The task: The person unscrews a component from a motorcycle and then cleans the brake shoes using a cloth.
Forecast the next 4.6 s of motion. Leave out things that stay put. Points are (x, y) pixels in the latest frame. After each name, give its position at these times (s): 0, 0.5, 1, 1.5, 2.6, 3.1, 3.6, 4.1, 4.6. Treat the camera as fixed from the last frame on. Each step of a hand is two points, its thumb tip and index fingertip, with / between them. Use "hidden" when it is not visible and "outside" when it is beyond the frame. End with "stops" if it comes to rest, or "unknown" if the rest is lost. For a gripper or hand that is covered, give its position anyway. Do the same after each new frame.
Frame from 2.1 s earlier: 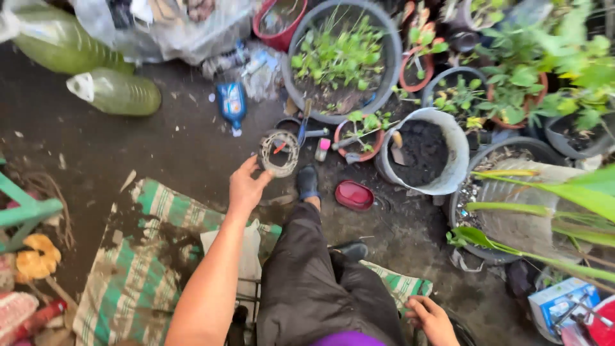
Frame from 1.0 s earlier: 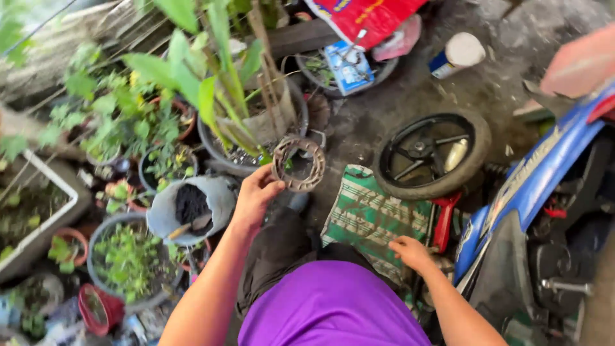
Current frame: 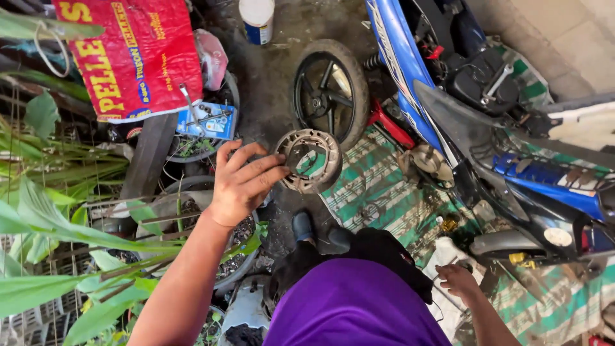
ring-shaped brake shoe assembly: (308, 161) (298, 148) (276, 188) (373, 212) (495, 195) (500, 204) (485, 227) (448, 260) (335, 232)
beige cleaning cloth: hidden hidden hidden hidden hidden hidden hidden (456, 237) (356, 230)
left hand: (277, 174)/(287, 170) (283, 174)/(275, 156) (275, 202)/(271, 196) (368, 218)/(364, 206) (482, 201)/(480, 192) (488, 214)/(485, 209) (472, 236)/(471, 228) (455, 274)/(452, 263) (320, 206)/(346, 202)
right hand: (436, 266)/(437, 269) (426, 261)/(428, 266) (440, 312)/(433, 313) outside outside unknown

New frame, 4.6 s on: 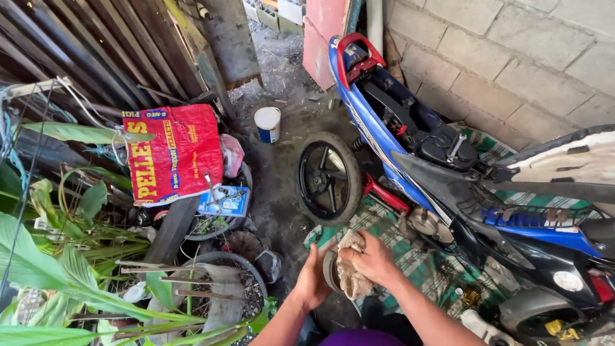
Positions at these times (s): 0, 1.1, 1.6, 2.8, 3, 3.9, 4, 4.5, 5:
ring-shaped brake shoe assembly: (333, 270) (405, 227) (420, 222) (412, 163) (434, 139) (442, 149) (442, 144) (406, 139) (408, 148)
beige cleaning cloth: (353, 266) (419, 239) (435, 235) (422, 160) (458, 133) (457, 146) (460, 151) (424, 144) (432, 137)
left hand: (318, 243)/(342, 244) (421, 214)/(408, 219) (428, 221)/(426, 220) (415, 151)/(403, 159) (435, 135)/(415, 145) (448, 137)/(434, 107) (464, 133)/(435, 106) (413, 133)/(400, 138) (405, 135)/(407, 143)
right hand: (340, 251)/(347, 242) (428, 208)/(424, 219) (437, 206)/(433, 221) (432, 145)/(420, 154) (462, 111)/(435, 120) (445, 129)/(435, 136) (448, 134)/(425, 136) (414, 131)/(409, 136) (433, 134)/(416, 131)

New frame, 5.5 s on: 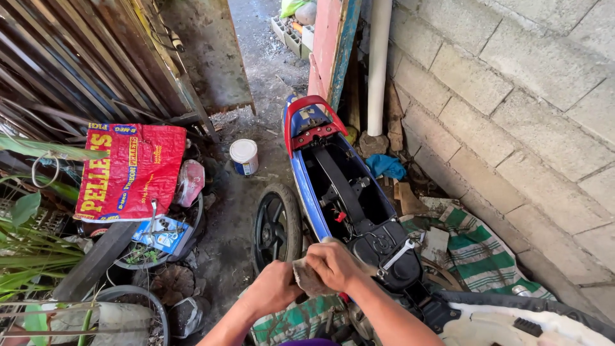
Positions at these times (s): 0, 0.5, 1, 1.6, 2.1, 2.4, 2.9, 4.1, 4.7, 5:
ring-shaped brake shoe assembly: (290, 283) (288, 300) (287, 298) (280, 293) hidden hidden hidden (200, 227) (162, 216) (173, 215)
beige cleaning cloth: (313, 277) (299, 288) (299, 283) (291, 271) (239, 291) (195, 280) (194, 275) (222, 237) (245, 213) (207, 223)
left hand: (299, 285)/(287, 289) (289, 292)/(278, 296) (285, 280)/(292, 279) (275, 276)/(267, 280) (228, 275)/(224, 268) (185, 262)/(178, 265) (184, 251)/(174, 252) (200, 234)/(199, 231) (149, 236)/(161, 221) (159, 241)/(171, 222)
right hand: (307, 257)/(310, 263) (293, 287)/(307, 280) (310, 255)/(319, 270) (292, 273)/(297, 259) (229, 273)/(237, 267) (195, 266)/(198, 263) (194, 252)/(204, 241) (225, 227)/(222, 218) (262, 219)/(254, 201) (219, 211)/(216, 190)

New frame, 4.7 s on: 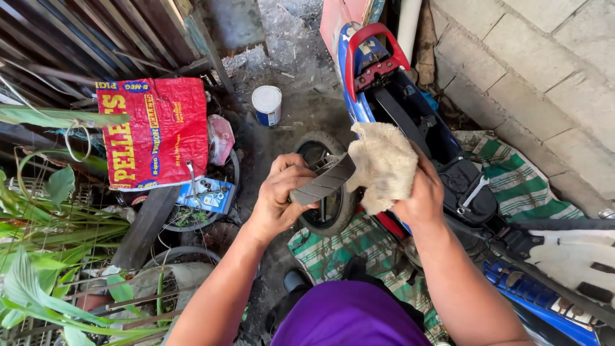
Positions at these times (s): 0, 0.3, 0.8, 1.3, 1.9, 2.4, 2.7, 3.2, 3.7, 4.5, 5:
ring-shaped brake shoe assembly: (324, 181) (331, 178) (336, 170) (365, 170) (372, 175) (337, 182) (327, 182) (327, 204) (324, 202) (394, 192) (383, 195)
beige cleaning cloth: (381, 166) (366, 182) (358, 175) (370, 180) (336, 187) (297, 214) (336, 184) (340, 224) (320, 201) (415, 198) (438, 187)
left hand: (320, 203)/(320, 186) (329, 207)/(324, 185) (346, 196)/(338, 180) (359, 179)/(352, 176) (385, 185)/(372, 184) (330, 191)/(329, 188) (312, 186)/(316, 175) (324, 235)/(318, 217) (340, 232)/(328, 227) (395, 201)/(380, 196) (393, 183)/(370, 195)
right hand: (403, 172)/(392, 153) (385, 168)/(365, 145) (357, 170)/(360, 146) (397, 144)/(377, 144) (387, 147)/(375, 163) (360, 160)/(339, 167) (361, 169)/(334, 162) (355, 179)/(330, 186) (333, 187)/(336, 199) (420, 160)/(413, 169) (462, 166)/(429, 153)

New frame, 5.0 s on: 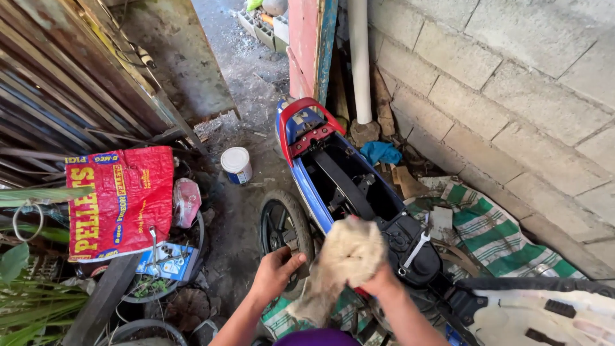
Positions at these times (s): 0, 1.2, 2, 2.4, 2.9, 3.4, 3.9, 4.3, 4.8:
ring-shaped brake shoe assembly: (297, 268) (288, 285) (134, 298) (115, 287) (110, 292) (157, 251) (206, 208) (255, 209) (266, 211)
beige cleaning cloth: (343, 259) (292, 259) (150, 276) (127, 265) (140, 269) (206, 261) (290, 250) (279, 256) (322, 227)
left hand: (305, 256)/(286, 269) (299, 303)/(281, 296) (132, 310)/(152, 288) (116, 301)/(127, 284) (110, 302)/(124, 286) (178, 286)/(182, 275) (164, 193)/(216, 195) (219, 194)/(267, 199) (228, 193)/(277, 200)
right hand: (360, 238)/(337, 223) (297, 246)/(290, 257) (146, 272)/(155, 268) (117, 266)/(140, 251) (129, 282)/(155, 259) (190, 275)/(211, 258) (329, 251)/(313, 224) (276, 253)/(278, 242) (314, 228)/(326, 214)

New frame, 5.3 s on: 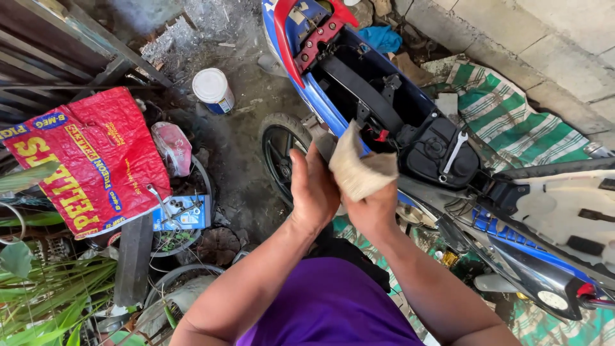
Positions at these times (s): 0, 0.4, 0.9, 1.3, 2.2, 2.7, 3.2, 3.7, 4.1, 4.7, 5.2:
ring-shaped brake shoe assembly: (327, 147) (358, 155) (319, 159) (287, 160) (268, 152) (253, 147) (285, 163) (286, 159) (305, 165) (280, 164) (248, 195)
beige cleaning cloth: (359, 166) (417, 191) (387, 226) (349, 228) (303, 216) (311, 236) (319, 233) (307, 229) (323, 235) (344, 219) hidden
left hand: (292, 152)/(344, 128) (329, 144)/(362, 125) (306, 160)/(327, 141) (291, 181)/(302, 157) (293, 184)/(281, 144) (238, 161)/(260, 142) (257, 154)/(286, 140) (252, 143)/(287, 133) (267, 135)/(307, 133) (246, 134)/(258, 162) (261, 147)/(260, 178)
right hand: (338, 174)/(345, 161) (442, 178)/(436, 157) (411, 235)/(412, 227) (353, 208)/(374, 205) (311, 172)/(313, 173) (323, 207)/(322, 205) (327, 202)/(330, 203) (313, 204)/(316, 207) (313, 215)/(340, 177) (375, 186)/(376, 167) (230, 239)/(238, 218)

